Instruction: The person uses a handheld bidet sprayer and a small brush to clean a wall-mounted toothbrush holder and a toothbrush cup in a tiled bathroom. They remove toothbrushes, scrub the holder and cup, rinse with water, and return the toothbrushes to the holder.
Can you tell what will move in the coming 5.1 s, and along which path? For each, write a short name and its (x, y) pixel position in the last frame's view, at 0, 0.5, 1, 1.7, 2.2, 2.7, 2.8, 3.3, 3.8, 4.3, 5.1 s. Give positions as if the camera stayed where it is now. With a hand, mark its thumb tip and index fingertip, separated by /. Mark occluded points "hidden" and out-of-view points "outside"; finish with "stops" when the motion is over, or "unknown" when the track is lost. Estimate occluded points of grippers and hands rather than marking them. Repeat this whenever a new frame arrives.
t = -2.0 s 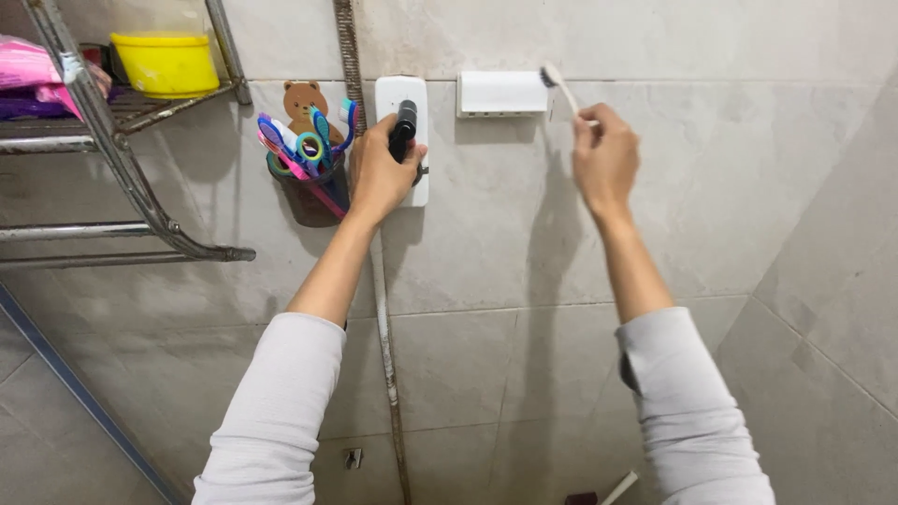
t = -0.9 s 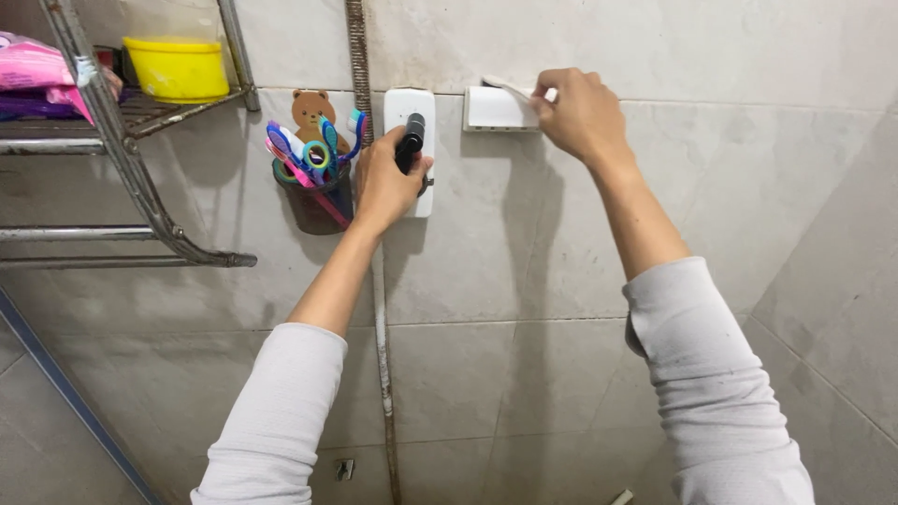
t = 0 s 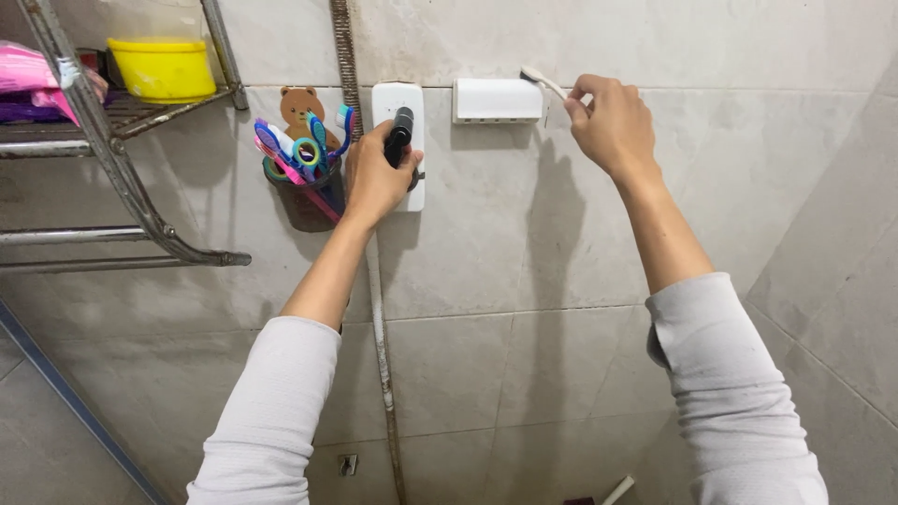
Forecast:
white scrubbing toothbrush: (558, 91) (554, 105) (521, 127) (493, 109) (463, 92) (459, 87) (454, 86) (455, 89) (460, 83) (497, 128) (564, 79)
white toothbrush holder lid: (498, 98) (498, 98) (498, 98) (498, 98) (498, 98) (498, 98) (498, 98) (498, 98) (498, 98) (498, 98) (501, 69)
right hand: (577, 104)/(573, 114) (565, 119)/(567, 123) (539, 143)/(531, 144) (527, 120)/(520, 128) (521, 115)/(494, 117) (500, 101)/(490, 108) (510, 95)/(490, 106) (506, 98)/(491, 106) (523, 103)/(499, 104) (530, 124)/(531, 142) (577, 80)/(587, 91)

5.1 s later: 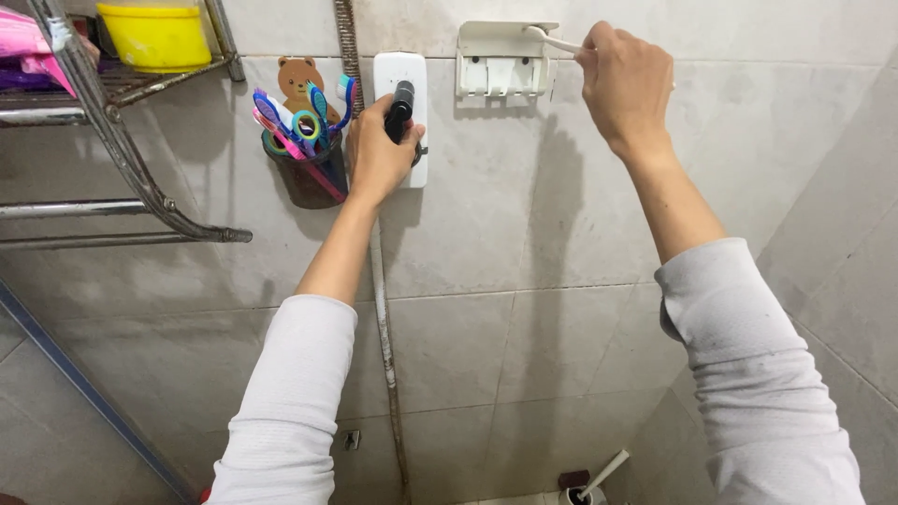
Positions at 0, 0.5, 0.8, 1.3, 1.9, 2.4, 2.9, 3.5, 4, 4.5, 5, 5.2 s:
white scrubbing toothbrush: (571, 48) (570, 30) (548, 27) (571, 51) (557, 60) (570, 59) (550, 59) (549, 39) (520, 29) (546, 32) (587, 35) (532, 41)
right hand: (584, 48)/(595, 59) (581, 32)/(593, 31) (562, 23)/(581, 33) (571, 56)/(589, 59) (558, 64)/(574, 74) (576, 65)/(596, 78) (552, 63)/(578, 71) (554, 41)/(577, 43) (534, 23)/(540, 25) (545, 32)/(571, 35) (589, 29)/(618, 41) (538, 41)/(561, 50)

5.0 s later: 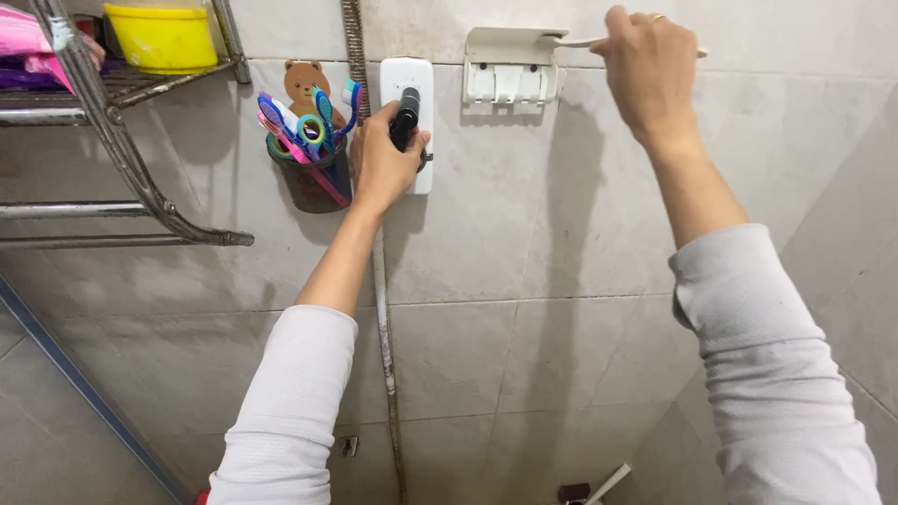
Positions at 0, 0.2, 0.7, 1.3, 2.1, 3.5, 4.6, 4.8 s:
white scrubbing toothbrush: (593, 43) (538, 48) (562, 73) (563, 87) (564, 91) (559, 67) (523, 86) (524, 76)
white toothbrush holder lid: (514, 43) (514, 43) (514, 43) (515, 62) (513, 48) stops
right hand: (595, 38)/(625, 50) (544, 48)/(567, 58) (569, 81)/(593, 91) (556, 86)/(584, 98) (580, 86)/(591, 94) (571, 68)/(590, 76) (528, 75)/(555, 79) (537, 62)/(565, 72)

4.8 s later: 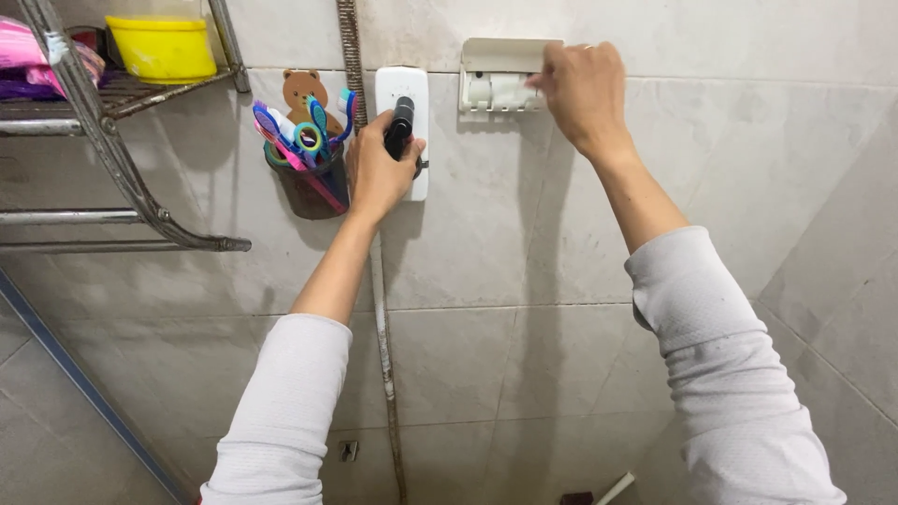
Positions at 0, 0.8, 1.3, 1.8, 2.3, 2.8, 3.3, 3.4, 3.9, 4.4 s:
white scrubbing toothbrush: (519, 86) (522, 81) (521, 102) (551, 102) (565, 98) (560, 82) (559, 76) (559, 96) (575, 72) (552, 77)
right hand: (533, 71)/(559, 82) (530, 79)/(559, 89) (526, 95)/(553, 104) (554, 99)/(580, 106) (573, 94)/(601, 99) (576, 69)/(602, 86) (571, 68)/(596, 79) (568, 85)/(593, 97) (596, 62)/(624, 80) (567, 84)/(591, 91)

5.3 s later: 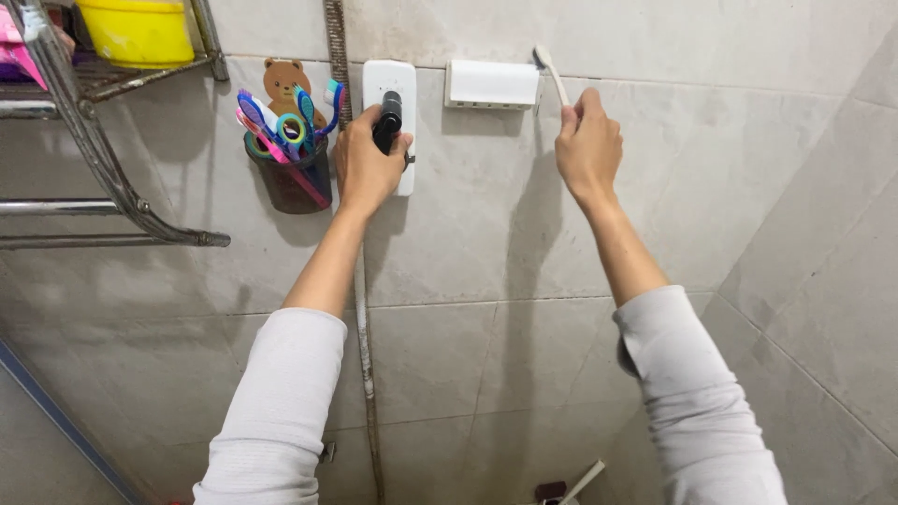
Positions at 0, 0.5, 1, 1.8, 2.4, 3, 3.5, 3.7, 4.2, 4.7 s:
white scrubbing toothbrush: (560, 88) (510, 109) (517, 106) (575, 66) (549, 97) (529, 96) (503, 99) (508, 98) (490, 137) (512, 140)
white toothbrush holder lid: (492, 83) (492, 83) (492, 83) (504, 50) stops
left hand: (404, 132)/(392, 130) (408, 136)/(387, 108) (409, 135)/(385, 105) (406, 132)/(396, 130) (405, 132)/(393, 131) (406, 133)/(393, 132) (406, 133)/(393, 125) (406, 133)/(394, 130) (410, 137)/(383, 106) (411, 138)/(383, 107)
right hand: (568, 108)/(572, 120) (524, 127)/(526, 131) (521, 129)/(519, 135) (603, 81)/(610, 88) (558, 92)/(580, 105) (537, 95)/(560, 100) (508, 95)/(535, 102) (522, 92)/(538, 95) (498, 165)/(497, 172) (530, 156)/(532, 162)

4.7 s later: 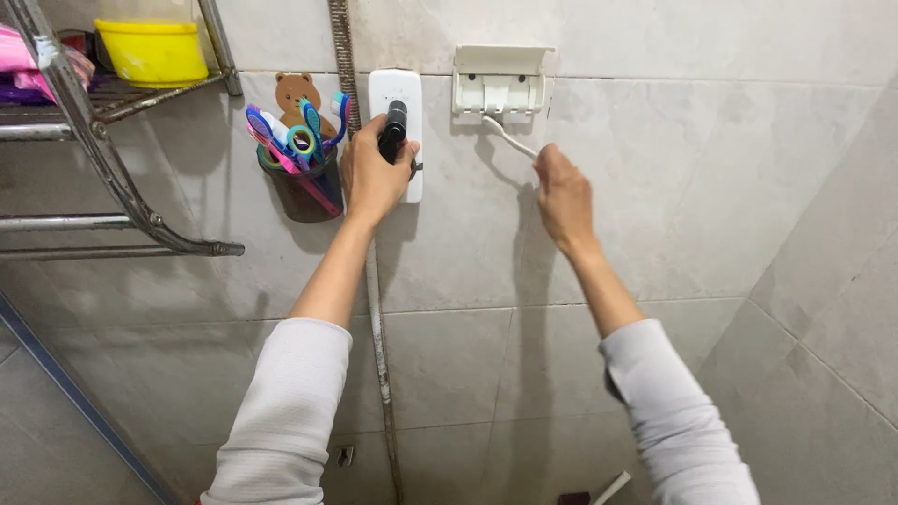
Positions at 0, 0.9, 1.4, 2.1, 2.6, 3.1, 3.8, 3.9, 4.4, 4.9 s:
white scrubbing toothbrush: (519, 146) (502, 104) (514, 85) (506, 98) (505, 93) (511, 95) (503, 91) (491, 104) (501, 97) (481, 103)
left hand: (417, 147)/(389, 117) (413, 144)/(400, 132) (412, 144)/(396, 131) (411, 143)/(397, 129) (411, 143)/(396, 127) (411, 143)/(397, 134) stops
right hand: (538, 161)/(541, 167) (554, 90)/(535, 104) (546, 68)/(548, 94) (555, 75)/(537, 95) (540, 69)/(535, 87) (543, 72)/(537, 87) (535, 62)/(536, 84) (518, 75)/(524, 93) (532, 70)/(532, 86) (512, 76)/(515, 99)

